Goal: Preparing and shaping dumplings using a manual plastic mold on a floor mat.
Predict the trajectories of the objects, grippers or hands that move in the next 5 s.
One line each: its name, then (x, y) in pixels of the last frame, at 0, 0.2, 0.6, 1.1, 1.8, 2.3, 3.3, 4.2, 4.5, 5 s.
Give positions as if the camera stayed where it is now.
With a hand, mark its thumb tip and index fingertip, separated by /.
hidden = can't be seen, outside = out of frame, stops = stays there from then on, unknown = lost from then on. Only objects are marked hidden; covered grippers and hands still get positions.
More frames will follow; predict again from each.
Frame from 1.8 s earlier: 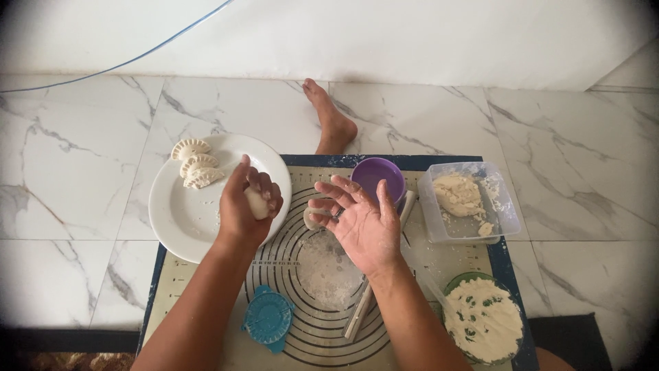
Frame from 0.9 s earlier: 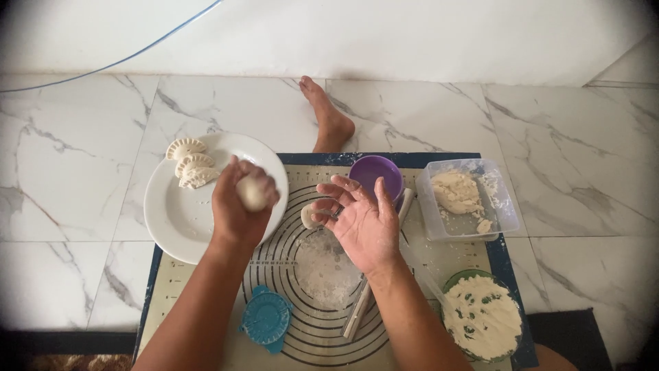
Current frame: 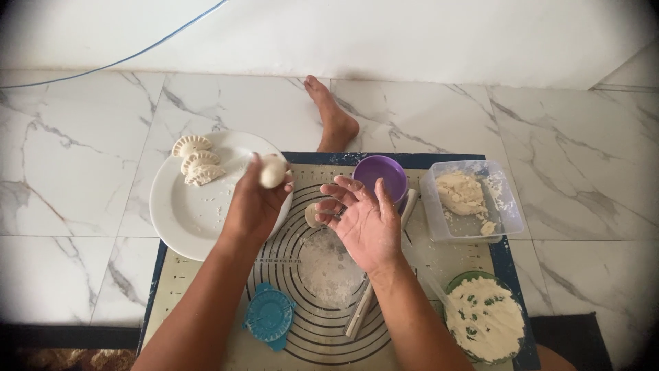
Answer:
piece of white dumpling dough: (271, 172) (265, 183) (273, 177) (254, 197) (255, 197) (263, 182) (261, 193) (322, 202) stops
left hand: (251, 155)/(273, 157) (251, 157)/(261, 163) (254, 153)/(269, 152) (235, 156)/(249, 182) (241, 160)/(249, 182) (251, 158)/(263, 161) (243, 157)/(256, 178) (301, 185)/(307, 172) (322, 205)/(319, 180) (328, 211)/(321, 182)
right hand: (387, 179)/(340, 175) (386, 179)/(340, 176) (384, 180)/(339, 176) (377, 183)/(338, 177) (373, 183)/(337, 177) (375, 183)/(340, 178) (374, 182)/(338, 176) (329, 213)/(330, 182) (308, 222)/(323, 186) (303, 222)/(320, 185)

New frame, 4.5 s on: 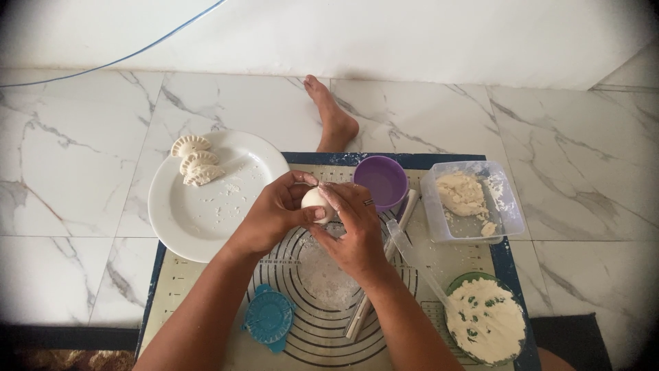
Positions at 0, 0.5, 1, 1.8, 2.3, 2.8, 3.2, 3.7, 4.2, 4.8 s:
piece of white dumpling dough: (317, 205) (317, 204) (318, 203) (321, 201) (321, 206) (324, 198) (329, 206) (333, 203) (329, 205) (332, 209)
right hand: (307, 222)/(322, 186) (302, 222)/(319, 185) (302, 222)/(320, 185) (324, 209)/(331, 185) (323, 213)/(326, 196) (329, 201)/(333, 188) (326, 203)/(328, 191) (334, 196)/(338, 184) (334, 199)/(332, 194) (328, 204)/(332, 195)

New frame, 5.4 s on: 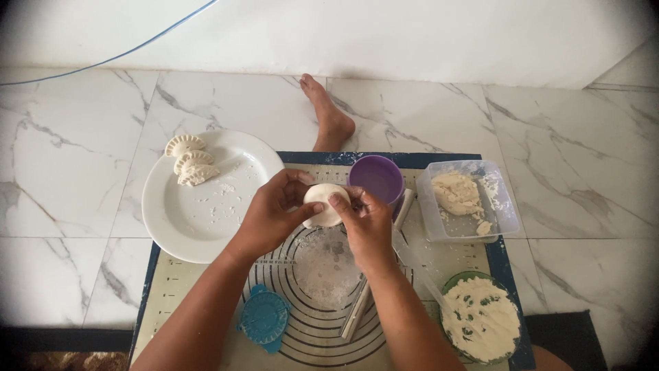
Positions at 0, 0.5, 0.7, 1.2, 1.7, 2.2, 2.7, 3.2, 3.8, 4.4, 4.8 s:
left hand: (321, 211)/(313, 180) (322, 215)/(317, 183) (323, 213)/(316, 178) (322, 202)/(319, 184) (320, 202)/(324, 191) (325, 205)/(322, 195) (325, 209)/(322, 193) (327, 209)/(326, 190) (329, 217)/(325, 193) (330, 215)/(324, 183) (331, 220)/(325, 184)

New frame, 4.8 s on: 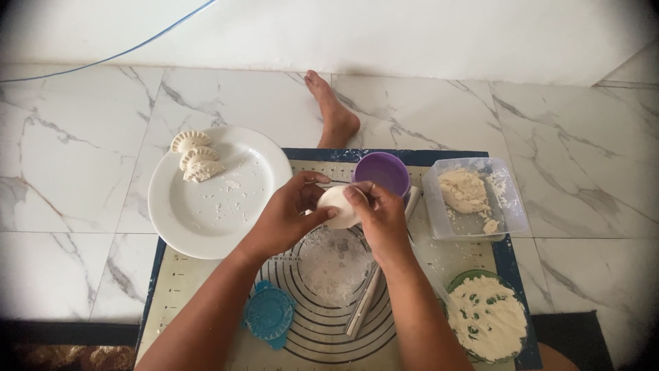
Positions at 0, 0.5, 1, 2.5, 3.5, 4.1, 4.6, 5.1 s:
piece of white dumpling dough: (341, 207) (338, 210) (342, 207) (337, 212) (334, 205) (344, 194) (337, 196) (330, 198)
left hand: (334, 217)/(328, 181) (330, 214)/(327, 183) (331, 219)/(328, 180) (329, 214)/(325, 173) (322, 197)/(311, 170) (327, 198)/(326, 181) (327, 203)/(325, 191) (329, 206)/(323, 182)
right hand: (345, 192)/(343, 192) (335, 194)/(335, 194) (340, 192)/(341, 194) (335, 195)/(337, 197) (327, 211)/(336, 189) (346, 191)/(361, 171) (343, 192)/(352, 181) (332, 199)/(343, 181)

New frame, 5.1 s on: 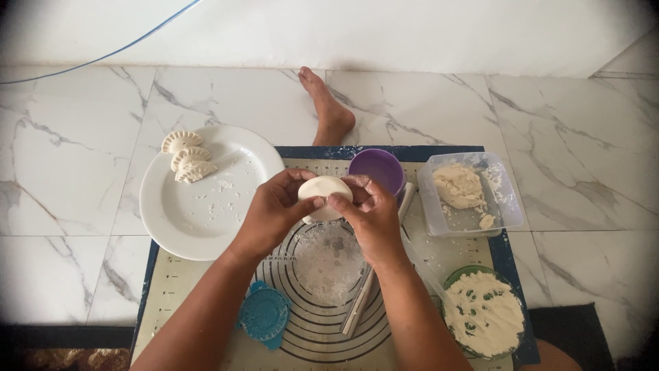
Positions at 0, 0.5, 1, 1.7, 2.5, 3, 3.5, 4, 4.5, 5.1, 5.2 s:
left hand: (324, 205)/(318, 181) (321, 197)/(314, 175) (326, 208)/(314, 172) (328, 221)/(319, 181) (322, 201)/(322, 185) (320, 203)/(320, 185) (323, 202)/(324, 185) (327, 208)/(324, 187) stops
right hand: (327, 199)/(338, 180) (317, 207)/(330, 184) (326, 200)/(334, 185) (332, 194)/(335, 189) (335, 192)/(335, 196) (345, 187)/(342, 194) (329, 193)/(332, 195) (339, 185)/(338, 190) (334, 192)/(335, 195) (332, 192)/(335, 199) (341, 187)/(341, 195)

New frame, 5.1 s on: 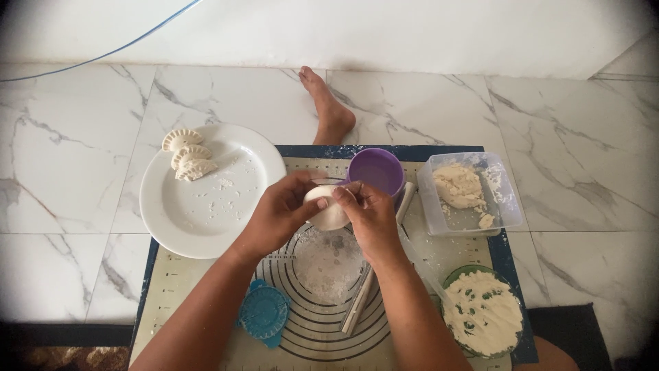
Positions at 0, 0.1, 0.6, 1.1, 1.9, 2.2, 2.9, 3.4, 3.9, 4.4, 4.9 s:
piece of white dumpling dough: (328, 207) (331, 203) (326, 208) (329, 206) (329, 204) (330, 208) (331, 207) (331, 206) (329, 211) (333, 206) (342, 202)
left hand: (329, 205)/(327, 181) (329, 206)/(324, 173) (326, 203)/(326, 178) (327, 207)/(328, 186) (324, 203)/(324, 184) (330, 209)/(327, 181) (326, 208)/(320, 172) (326, 210)/(321, 169) (327, 214)/(323, 180) (290, 194)/(287, 167) (265, 317)/(243, 295)
right hand: (333, 191)/(336, 198) (342, 187)/(341, 195) (334, 191)/(335, 195) (336, 188)/(333, 188) (335, 188)/(334, 192) (331, 191)/(331, 192) (330, 194)/(333, 197) (328, 195)/(330, 193) (328, 196)/(331, 196) (362, 180)/(348, 185) (350, 203)/(356, 170)

